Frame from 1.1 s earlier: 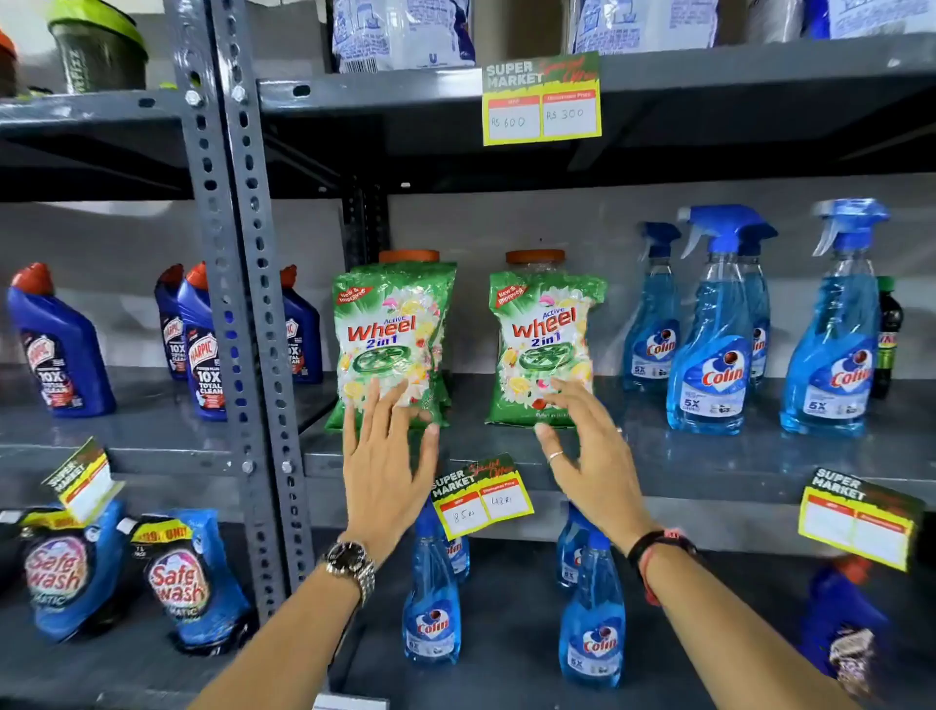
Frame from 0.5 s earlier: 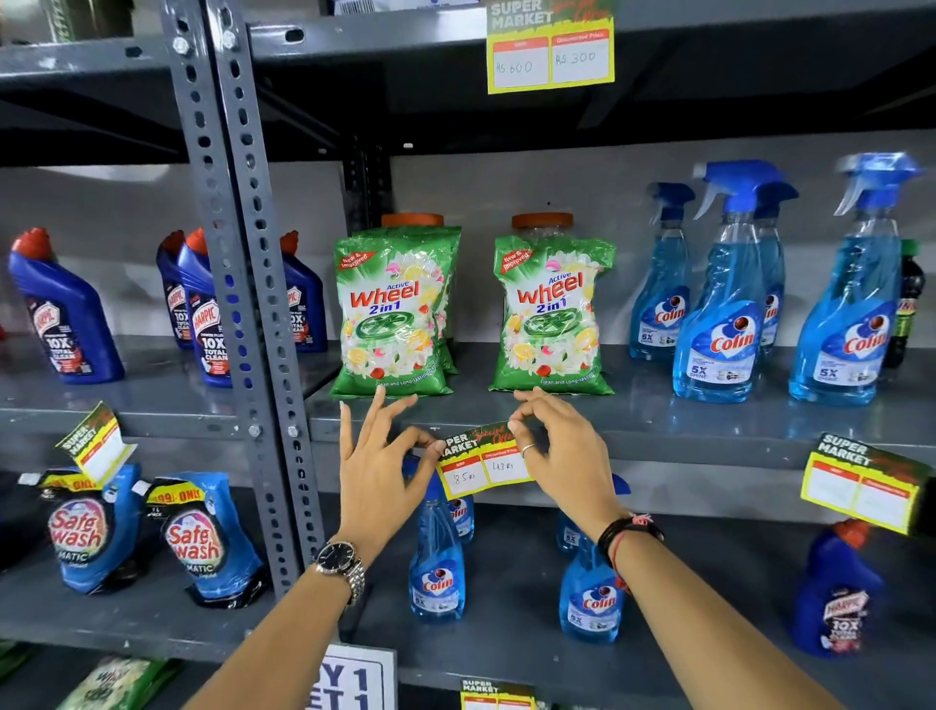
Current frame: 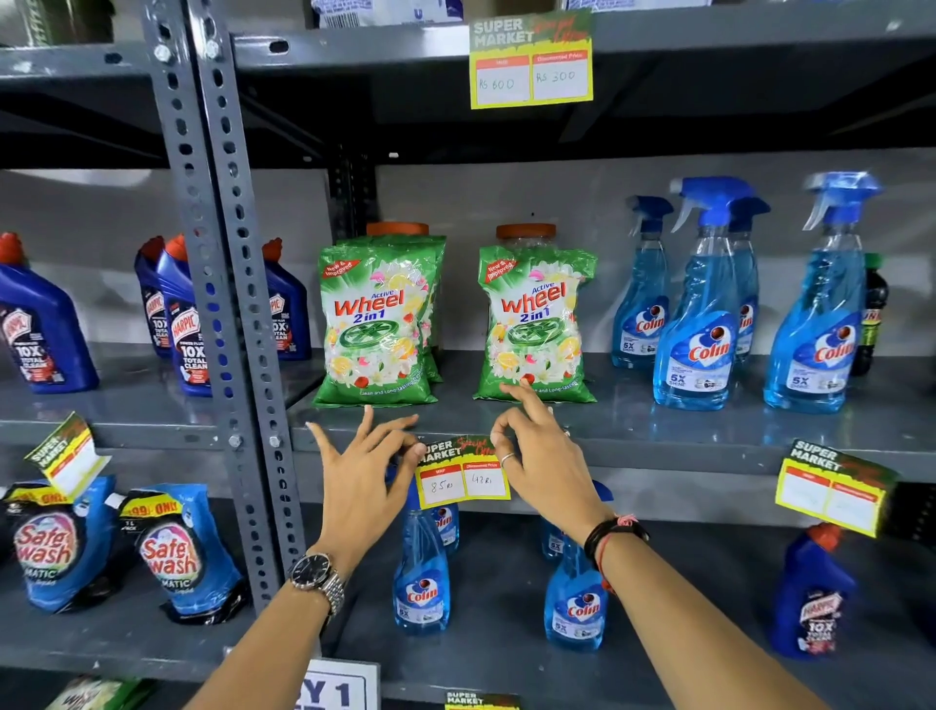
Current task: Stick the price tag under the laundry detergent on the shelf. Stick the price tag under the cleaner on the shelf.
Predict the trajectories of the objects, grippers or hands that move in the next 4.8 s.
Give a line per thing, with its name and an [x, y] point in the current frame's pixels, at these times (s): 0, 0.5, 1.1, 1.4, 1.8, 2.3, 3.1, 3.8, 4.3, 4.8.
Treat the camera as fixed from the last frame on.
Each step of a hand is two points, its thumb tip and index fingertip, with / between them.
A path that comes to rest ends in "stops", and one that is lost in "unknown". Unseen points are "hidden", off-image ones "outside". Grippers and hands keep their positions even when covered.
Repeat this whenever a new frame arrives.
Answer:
yellow supermarket price tag (850/450): [461, 471] [456, 485] [453, 468] [454, 469] [457, 470] [498, 473] stops
yellow supermarket price tag (faint writing): [834, 487] [834, 487] [834, 487] [834, 487] [834, 487] [834, 487] [822, 487] [840, 508] [852, 487] [860, 490]
left hand: [419, 444]/[417, 452] [416, 454]/[412, 459] [419, 439]/[411, 446] [425, 435]/[397, 436] [429, 438]/[406, 436] [482, 419]/[489, 401] [820, 444]/[801, 438] [814, 483]/[804, 482] [820, 454]/[797, 454] [835, 451]/[786, 451]
right hand: [500, 437]/[500, 442] [498, 457]/[502, 458] [499, 448]/[503, 455] [496, 437]/[507, 423] [480, 440]/[506, 406] [675, 412]/[682, 381] [895, 486]/[900, 475] [904, 497]/[912, 495] [905, 463]/[919, 467] [853, 452]/[882, 435]

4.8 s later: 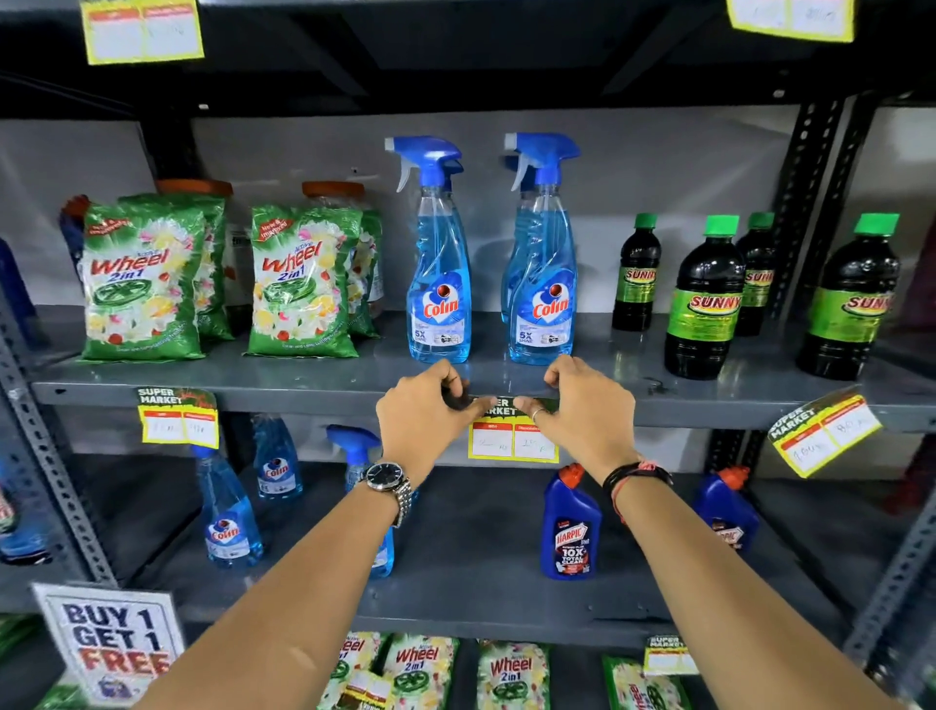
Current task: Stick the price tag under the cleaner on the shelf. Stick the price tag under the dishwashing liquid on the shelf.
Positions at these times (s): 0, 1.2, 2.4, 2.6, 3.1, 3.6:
yellow supermarket price tag (faint writing): [513, 430] [541, 431] stops
yellow supermarket price tag (100/80): [825, 432] [847, 432] [830, 452] [834, 439] stops
left hand: [494, 397]/[450, 398] [762, 418]/[731, 423] [796, 423]/[779, 422] [796, 406]/[778, 404] [802, 402]/[772, 388] [793, 400]/[767, 386]
right hand: [517, 398]/[551, 382] [861, 398]/[851, 382] [863, 431]/[860, 434] [866, 423]/[867, 423] [859, 414]/[877, 391] [845, 406]/[858, 367]

